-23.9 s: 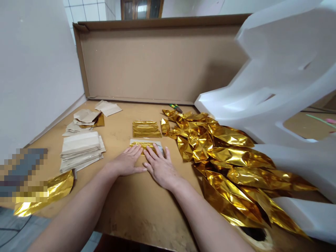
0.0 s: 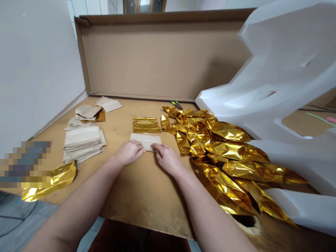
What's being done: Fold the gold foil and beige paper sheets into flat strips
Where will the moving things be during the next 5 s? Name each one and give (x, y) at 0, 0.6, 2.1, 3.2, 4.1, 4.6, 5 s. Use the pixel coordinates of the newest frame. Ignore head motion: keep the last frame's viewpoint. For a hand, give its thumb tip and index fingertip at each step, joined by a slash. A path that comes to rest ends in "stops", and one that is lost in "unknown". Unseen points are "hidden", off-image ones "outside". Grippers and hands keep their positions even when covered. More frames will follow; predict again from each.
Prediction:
left hand: (144, 150)/(142, 153) (135, 145)/(134, 150) (146, 154)/(155, 154) (138, 149)/(135, 155) (141, 152)/(145, 154) (143, 154)/(150, 150) (140, 148)/(140, 154)
right hand: (158, 151)/(151, 148) (163, 150)/(157, 148) (151, 156)/(145, 145) (160, 150)/(156, 146) (161, 148)/(157, 147) (145, 154)/(142, 143) (154, 147)/(150, 144)

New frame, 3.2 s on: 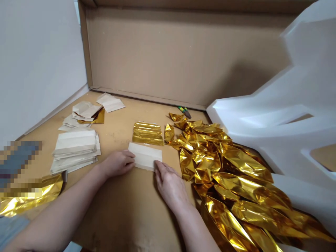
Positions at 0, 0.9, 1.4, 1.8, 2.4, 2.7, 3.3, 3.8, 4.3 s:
left hand: (134, 162)/(130, 169) (137, 166)/(141, 168) (139, 168)/(146, 164) (136, 162)/(135, 167) (134, 158)/(132, 162) (136, 159)/(139, 161) (145, 172)/(151, 165) (141, 165)/(139, 168) (136, 159)/(133, 163)
right hand: (157, 168)/(154, 161) (160, 166)/(155, 163) (141, 170)/(139, 156) (152, 164)/(147, 158) (162, 162)/(157, 159) (161, 162)/(157, 159) (147, 168)/(142, 155) (153, 163)/(148, 158) (161, 162)/(155, 159)

